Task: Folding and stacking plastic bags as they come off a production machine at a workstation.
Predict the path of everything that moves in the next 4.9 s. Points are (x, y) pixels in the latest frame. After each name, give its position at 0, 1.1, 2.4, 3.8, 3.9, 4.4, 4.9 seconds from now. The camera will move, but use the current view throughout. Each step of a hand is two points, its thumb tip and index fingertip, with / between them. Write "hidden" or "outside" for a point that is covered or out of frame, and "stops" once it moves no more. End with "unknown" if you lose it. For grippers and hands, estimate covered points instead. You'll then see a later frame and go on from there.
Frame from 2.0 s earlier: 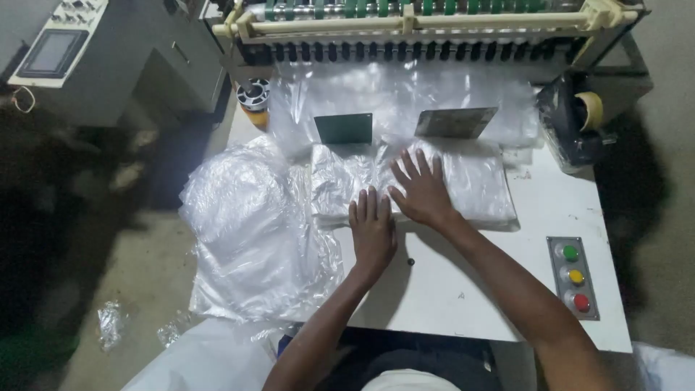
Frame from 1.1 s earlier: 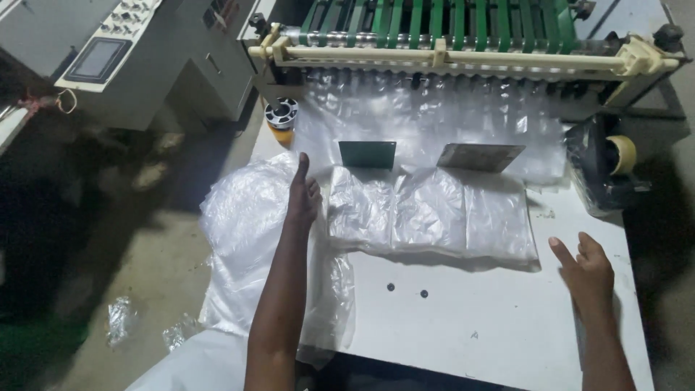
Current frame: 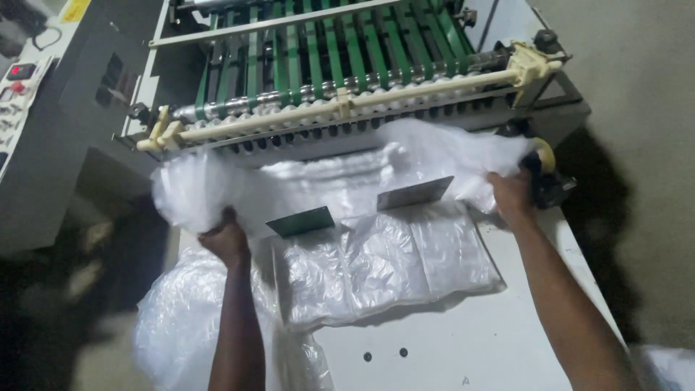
stack of clear plastic bags: (201, 190) (444, 357) outside outside outside outside outside
stack of clear plastic bags: (462, 157) (525, 269) stops
left hand: (233, 196)/(214, 212) outside/(385, 377) outside/(397, 385) (360, 365)/(403, 373) (335, 385)/(402, 376) outside outside/(378, 365)
right hand: (486, 174)/(511, 170) (462, 375)/(458, 354) outside outside outside outside outside

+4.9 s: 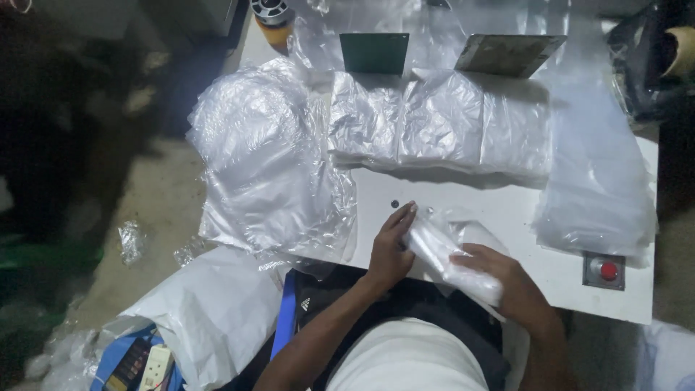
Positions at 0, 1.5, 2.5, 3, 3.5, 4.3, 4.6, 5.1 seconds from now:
stack of clear plastic bags: (454, 258) (446, 231) (438, 226) stops
stack of clear plastic bags: (597, 168) (597, 168) (597, 168) (598, 176) (658, 176) (437, 339) (434, 352) (463, 238)
left hand: (412, 244)/(415, 207) (448, 238)/(428, 188) (406, 225)/(403, 196) (389, 242)/(389, 220) (533, 263)/(484, 164) (400, 320)/(409, 344) (451, 338)/(467, 312) (429, 261)/(417, 214)
right hand: (464, 289)/(452, 260) (574, 245)/(532, 227) (426, 233)/(453, 199) (602, 156)/(653, 141) (607, 266)/(642, 234) (457, 342)/(402, 328) (502, 348)/(417, 318) (462, 252)/(468, 226)

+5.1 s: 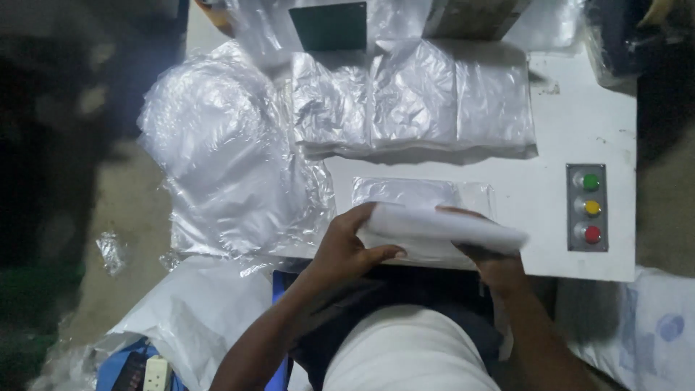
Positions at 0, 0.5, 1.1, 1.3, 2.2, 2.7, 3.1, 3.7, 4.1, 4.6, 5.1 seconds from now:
stack of clear plastic bags: (406, 195) (406, 195) (406, 195) (405, 224) (431, 252) (553, 230) (458, 249) (417, 245) (469, 255) (434, 250) (429, 216)
stack of clear plastic bags: (440, 228) (414, 218) (407, 221) (411, 225) (440, 246) (552, 228) (458, 248) (416, 244) (462, 253) (430, 246) (425, 212)
clear wrapper bag: (421, 195) (421, 195) (421, 195) (411, 224) (432, 252) (553, 230) (458, 248) (417, 245) (469, 255) (434, 250) hidden
clear wrapper bag: hidden hidden hidden hidden (228, 177) (402, 216) (429, 219) (432, 202) (439, 195) (419, 230) (426, 213)
left hand: (407, 256)/(391, 207) (404, 220)/(402, 188) (400, 214)/(372, 179) (394, 214)/(367, 178) (237, 200)/(235, 204) (379, 198)/(418, 189) (348, 219)/(392, 220) (397, 215)/(391, 219) (390, 223)/(386, 199) (394, 220)/(392, 192) (440, 252)/(437, 240)
right hand: (441, 239)/(445, 212) (404, 222)/(407, 192) (444, 229)/(488, 202) (454, 203)/(447, 210) (445, 246)/(431, 227) (489, 233)/(489, 211) (475, 273)/(474, 242) (447, 265)/(449, 249) (430, 245)/(415, 224) (468, 281)/(438, 242) (453, 254)/(458, 221)

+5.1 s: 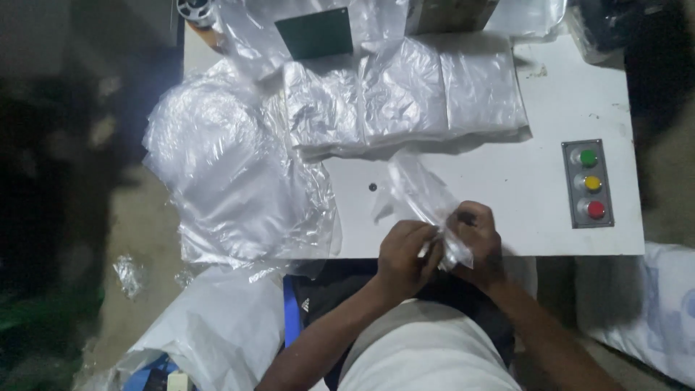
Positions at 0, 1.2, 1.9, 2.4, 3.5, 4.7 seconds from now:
stack of clear plastic bags: (426, 206) (441, 210) (430, 246) (426, 263) (385, 200) (457, 245)
stack of clear plastic bags: (426, 206) (441, 210) (430, 246) (426, 263) (386, 200) (457, 245)
clear wrapper bag: (426, 206) (452, 210) (431, 239) (426, 263) (386, 200) (457, 245)
left hand: (442, 243)/(438, 232) (418, 225)/(419, 190) (419, 225)/(420, 203) (431, 237)/(423, 226) (377, 227)/(375, 219) (452, 286)/(453, 277)
right hand: (456, 244)/(460, 212) (373, 226)/(388, 181) (445, 223)/(445, 199) (431, 232)/(442, 225) outside/(641, 2) (481, 240)/(473, 245)

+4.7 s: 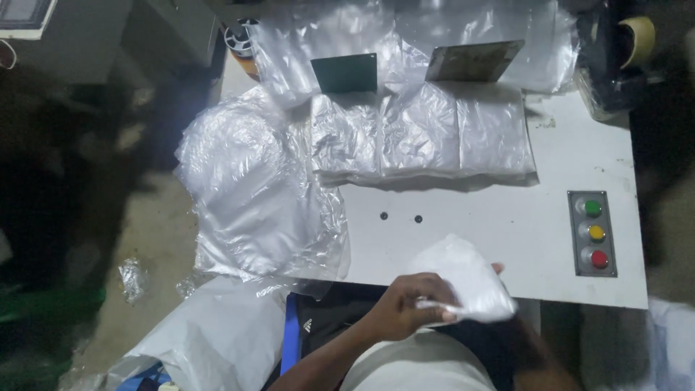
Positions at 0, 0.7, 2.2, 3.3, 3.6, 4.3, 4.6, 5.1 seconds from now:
stack of clear plastic bags: (462, 279) (338, 141) (345, 137) stops
stack of clear plastic bags: (462, 279) (338, 141) (345, 137) stops
clear wrapper bag: (462, 279) (338, 141) (345, 137) stops
stack of clear plastic bags: (326, 43) (326, 43) (326, 45) (418, 255) (458, 217) (433, 248) (429, 255) (444, 262)
stack of clear plastic bags: (489, 41) (489, 41) (468, 48) (570, 163) stops
left hand: (455, 319)/(456, 310) (328, 132)/(323, 126) (304, 46)/(297, 75) (348, 227)/(374, 196) (403, 244)/(412, 244) (408, 233)/(404, 219) (415, 250)/(426, 243) (332, 224)/(322, 213)
right hand: (485, 277)/(476, 281) (424, 258)/(422, 248) (500, 57)/(539, 41) (452, 218)/(439, 224) (490, 245)/(493, 220) (421, 289)/(420, 250) (439, 267)/(434, 252) (441, 264)/(452, 237)

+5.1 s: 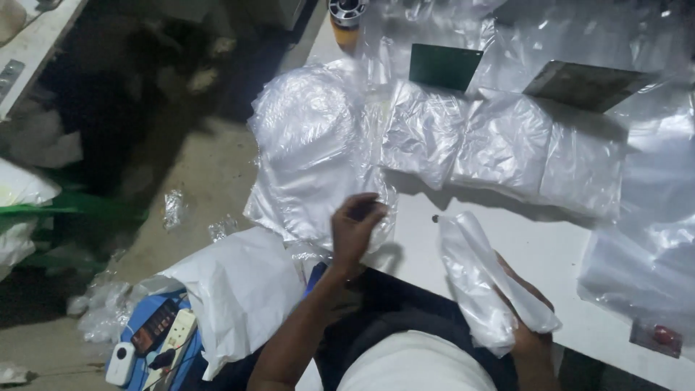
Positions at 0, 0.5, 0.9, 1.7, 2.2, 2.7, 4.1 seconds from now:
stack of clear plastic bags: (489, 282) (492, 284) (555, 295) (535, 309) (492, 288) (522, 267) (471, 259)
clear wrapper bag: hidden (313, 165) (470, 236) (466, 258) (492, 262) (532, 265) (496, 263)
left hand: (386, 211)/(379, 198) (311, 191)/(311, 192) (444, 237)/(462, 233) (429, 238)/(427, 247) (444, 257)/(448, 256) (484, 280)/(483, 282) (479, 264)/(471, 217)
right hand: (486, 283)/(503, 260) (495, 290)/(502, 262) (563, 305)/(582, 314) (541, 314)/(546, 302) (531, 347)/(509, 288) (501, 285)/(522, 275) (613, 268)/(581, 247)

